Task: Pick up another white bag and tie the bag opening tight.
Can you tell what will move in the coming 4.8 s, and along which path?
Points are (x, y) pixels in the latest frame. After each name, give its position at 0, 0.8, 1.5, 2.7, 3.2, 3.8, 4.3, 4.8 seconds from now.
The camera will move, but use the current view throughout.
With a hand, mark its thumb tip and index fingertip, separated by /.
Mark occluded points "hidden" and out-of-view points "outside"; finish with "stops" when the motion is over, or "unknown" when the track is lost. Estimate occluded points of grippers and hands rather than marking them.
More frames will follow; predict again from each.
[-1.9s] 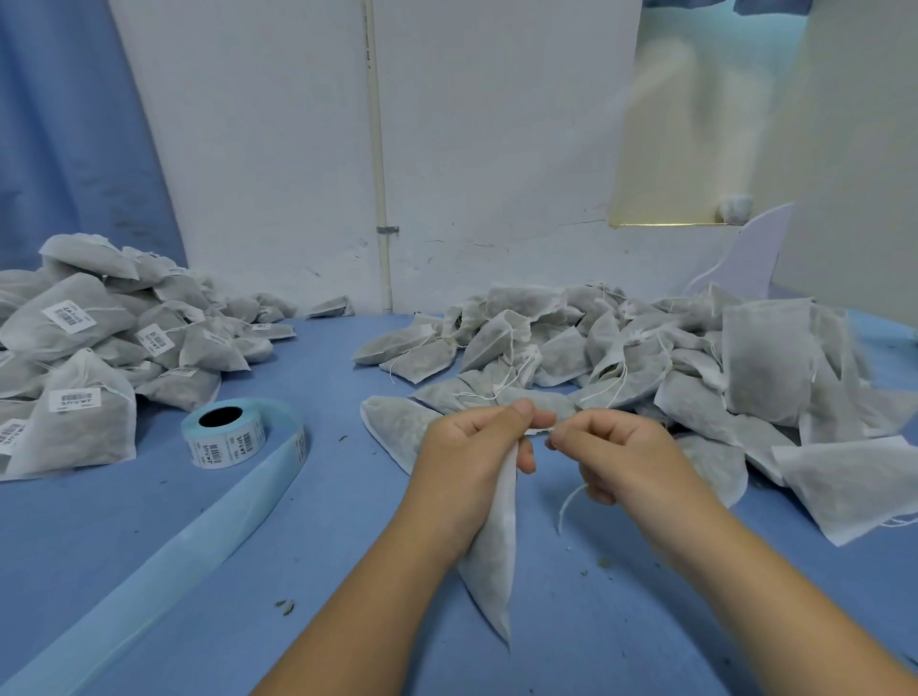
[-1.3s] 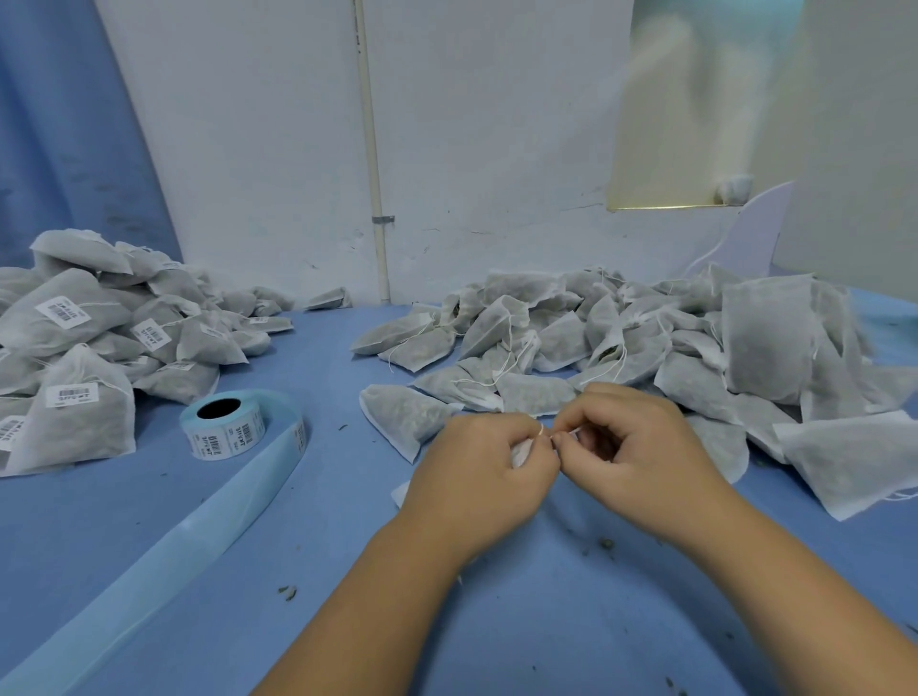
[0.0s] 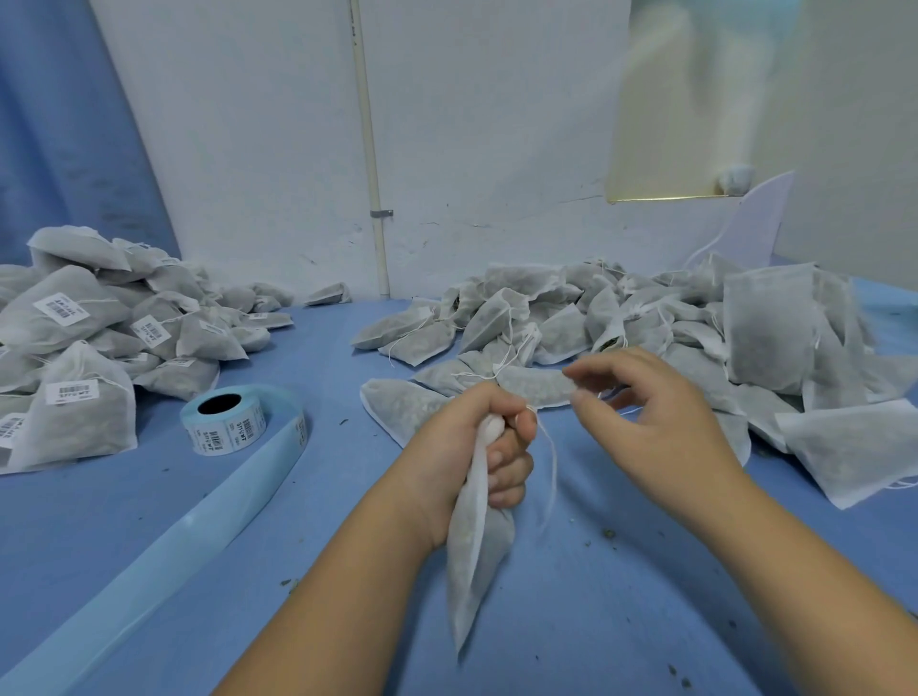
left hand: (528, 412)/(527, 439) (529, 426)/(524, 460) (541, 441)/(545, 464) (547, 408)/(547, 441) (553, 410)/(547, 442) (554, 413)/(537, 444) (556, 418)/(543, 442) (546, 408)/(548, 444)
right hand: (573, 393)/(561, 379) (534, 444)/(539, 451) (564, 460)/(555, 466) (550, 420)/(554, 413) (564, 418)/(551, 418) (550, 440)/(537, 434) (554, 440)/(550, 454) (548, 435)/(551, 456)

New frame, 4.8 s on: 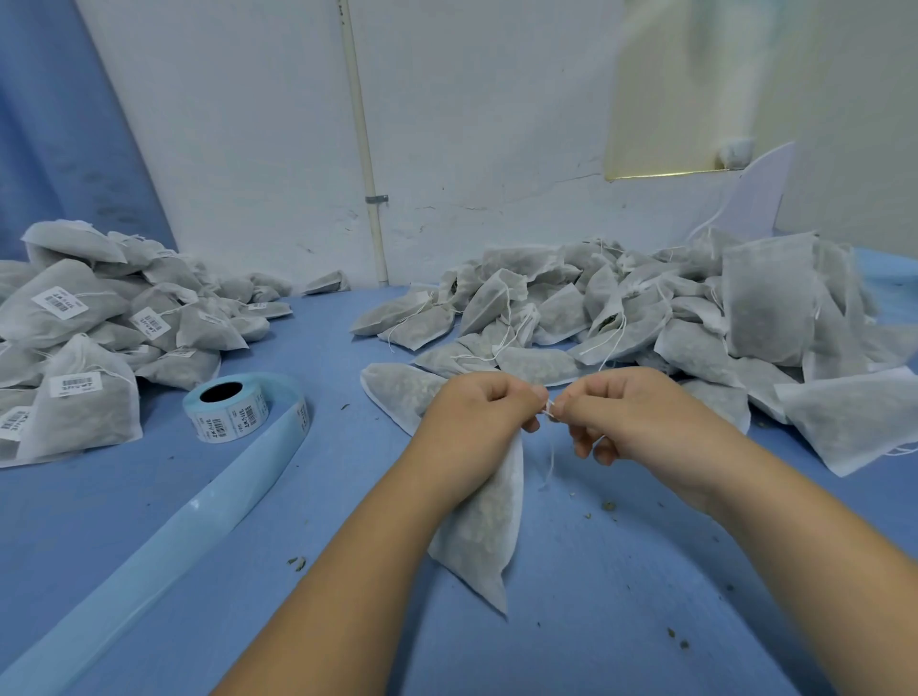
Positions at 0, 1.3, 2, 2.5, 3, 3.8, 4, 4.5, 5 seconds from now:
white drawstring bag: (483, 519) (499, 514) (491, 506) (487, 507) (483, 512) (504, 501) (522, 470) (521, 465) (530, 464)
left hand: (544, 384)/(546, 419) (544, 385)/(550, 409) (530, 373)/(532, 402) (536, 380)/(538, 411) (545, 381)/(545, 411) (545, 447)/(537, 469) (529, 401)/(539, 432) (520, 393)/(520, 412) (529, 406)/(547, 413)
right hand: (546, 410)/(550, 431) (547, 398)/(540, 413) (599, 377)/(597, 386) (595, 363)/(599, 378) (607, 359)/(620, 368) (631, 343)/(649, 347) (602, 343)/(630, 354) (536, 425)/(538, 430) (538, 425)/(516, 420)

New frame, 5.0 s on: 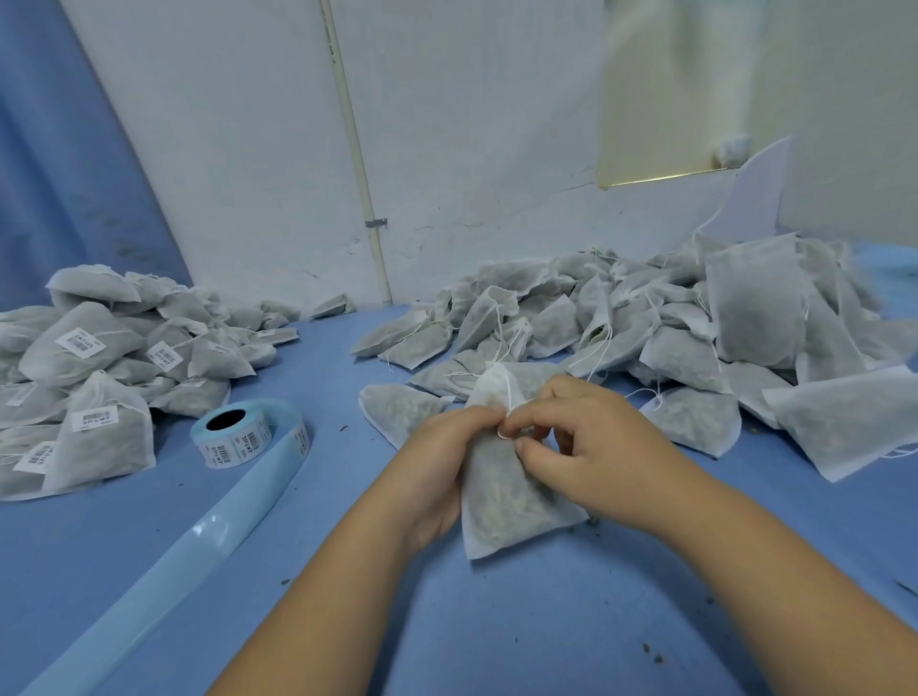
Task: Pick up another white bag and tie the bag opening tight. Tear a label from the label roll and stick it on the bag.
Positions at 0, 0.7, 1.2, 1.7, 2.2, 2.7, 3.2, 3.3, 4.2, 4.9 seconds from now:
white drawstring bag: (509, 481) (357, 462) (231, 557) (126, 671) outside outside (127, 593) (136, 591) (49, 616) (54, 623)
white barcode label: (301, 439) (301, 439) (301, 439) (301, 439) (301, 439) (140, 540) (144, 541) (145, 541) (153, 543) (150, 536)
left hand: (507, 423)/(529, 429) (350, 422)/(350, 428) (249, 487)/(222, 514) (164, 581)/(131, 596) (56, 633)/(52, 646) outside (139, 513)/(119, 536) (129, 544)/(112, 552) (87, 572)/(124, 545) (67, 580)/(49, 591)
right hand: (513, 443)/(492, 438) (470, 454)/(451, 441) (352, 455)/(326, 453) (221, 427)/(217, 424) (203, 437)/(219, 430) (177, 514)/(141, 531) (181, 527)/(155, 517) (181, 525)/(162, 514) (154, 542)/(170, 534) (157, 532)/(175, 543)

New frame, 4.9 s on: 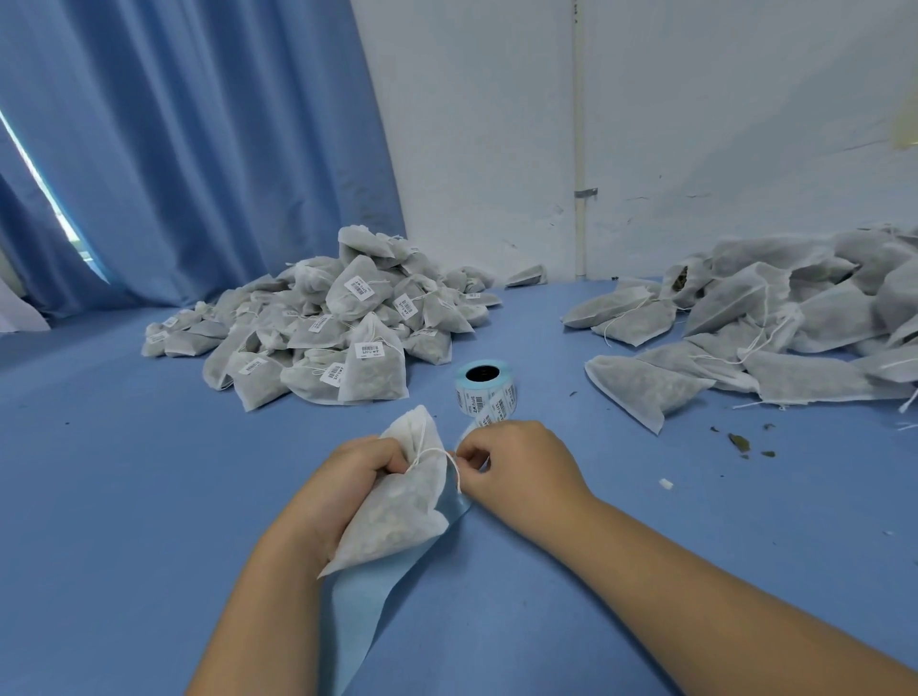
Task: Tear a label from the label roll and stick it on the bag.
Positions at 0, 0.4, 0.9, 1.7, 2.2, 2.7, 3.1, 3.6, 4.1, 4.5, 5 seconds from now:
white drawstring bag: (394, 502) (403, 506) (403, 519) (450, 478) (692, 432) (687, 466) (694, 485) (694, 492) (688, 496) (692, 502) (709, 490)
white barcode label: (468, 452) (466, 453) (481, 448) (656, 395) (790, 351) (733, 383) (722, 392) (702, 425) (685, 429) (671, 437) (690, 428)
left hand: (401, 472)/(391, 476) (409, 472)/(397, 477) (418, 489)/(408, 483) (442, 441)/(448, 438) (640, 396)/(654, 389) (639, 426)/(639, 419) (645, 437)/(650, 431) (658, 450)/(667, 430) (649, 447)/(661, 422) (648, 437)/(674, 418) (651, 450)/(671, 421)
right hand: (452, 451)/(459, 464) (455, 450)/(461, 466) (492, 452)/(496, 465) (674, 400)/(670, 416) (788, 370)/(788, 382) (733, 395)/(742, 407) (728, 401)/(733, 415) (700, 421)/(717, 434) (672, 440)/(672, 442) (663, 451)/(640, 440) (711, 390)/(702, 396)

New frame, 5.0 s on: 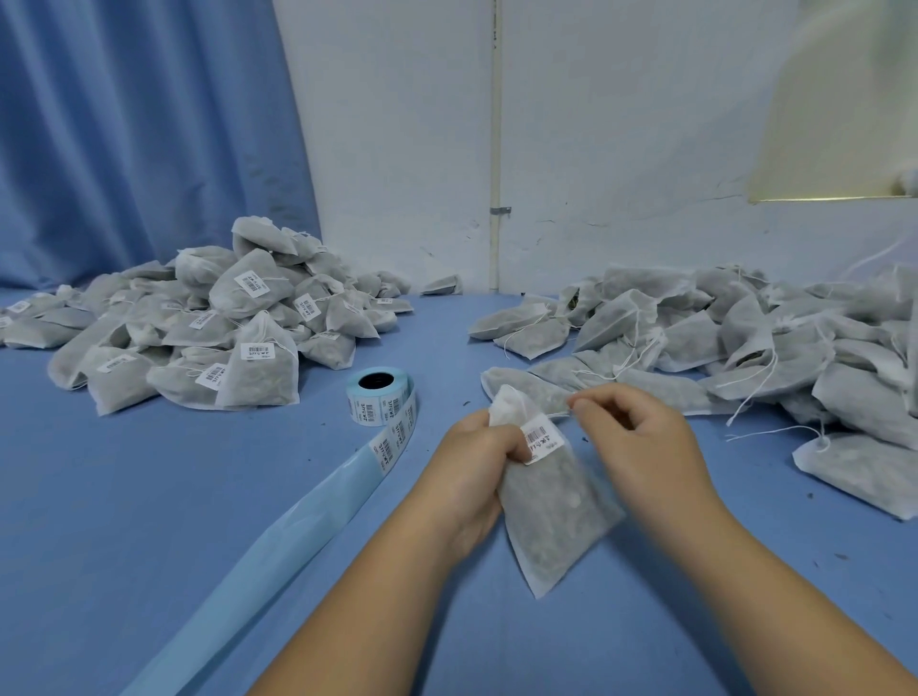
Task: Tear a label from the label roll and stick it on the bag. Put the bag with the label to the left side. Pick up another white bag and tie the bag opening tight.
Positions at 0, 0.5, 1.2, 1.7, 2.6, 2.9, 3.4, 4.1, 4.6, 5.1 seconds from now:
white drawstring bag: (552, 498) (566, 494) (526, 488) (541, 460) (176, 426) (138, 403) (147, 401) stops
white barcode label: (539, 439) (561, 433) (554, 426) (586, 405) (106, 389) (89, 387) (54, 382) hidden hidden hidden
left hand: (520, 460)/(540, 432) (571, 452)/(558, 426) (530, 403)/(544, 431) (557, 450)/(555, 438) (123, 431)/(113, 454) (94, 400)/(67, 407) (287, 379)/(309, 368) (624, 456)/(658, 458) (625, 461)/(659, 464) (627, 461)/(664, 467)
right hand: (572, 403)/(563, 408) (554, 414)/(562, 430) (524, 442)/(526, 445) (574, 394)/(555, 412) (323, 424)/(311, 434) (335, 434)/(314, 438) (380, 415)/(369, 429) (750, 437)/(728, 451) (805, 425)/(807, 394) (789, 398)/(773, 391)

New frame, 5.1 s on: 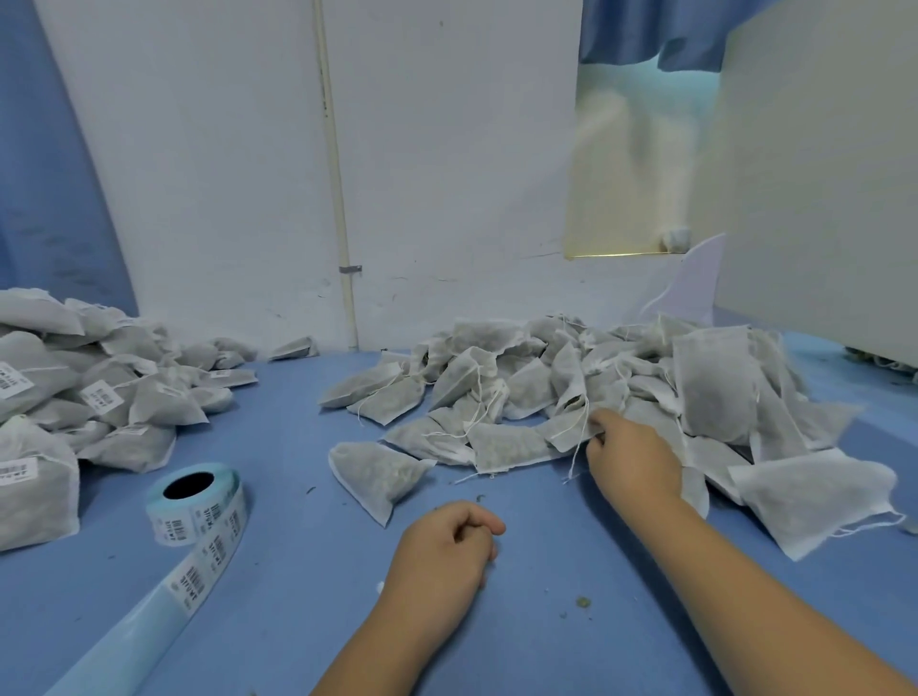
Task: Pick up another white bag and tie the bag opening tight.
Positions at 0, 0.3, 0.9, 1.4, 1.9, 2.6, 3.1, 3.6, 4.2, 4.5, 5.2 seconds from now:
white drawstring bag: (581, 422) (578, 426) (498, 427) (388, 498) (413, 536) (429, 512) (319, 619) (356, 610) (416, 599) (413, 580) (315, 613)
left hand: (472, 531)/(503, 533) (475, 533)/(506, 534) (439, 487)/(452, 471) (407, 445)/(398, 440) (432, 450)/(443, 493) (456, 489)/(449, 479) (437, 520)/(471, 528) (455, 522)/(476, 549) (469, 508)/(486, 523) (450, 482)/(475, 485) (465, 524)/(470, 558)
right hand: (604, 437)/(593, 431) (602, 433)/(589, 432) (519, 464)/(506, 463) (411, 567)/(406, 582) (478, 461)/(462, 421) (470, 494)/(465, 515) (481, 503)/(473, 521) (492, 492)/(487, 505) (468, 504)/(465, 516) (442, 499)/(444, 518) (468, 510)/(464, 521)

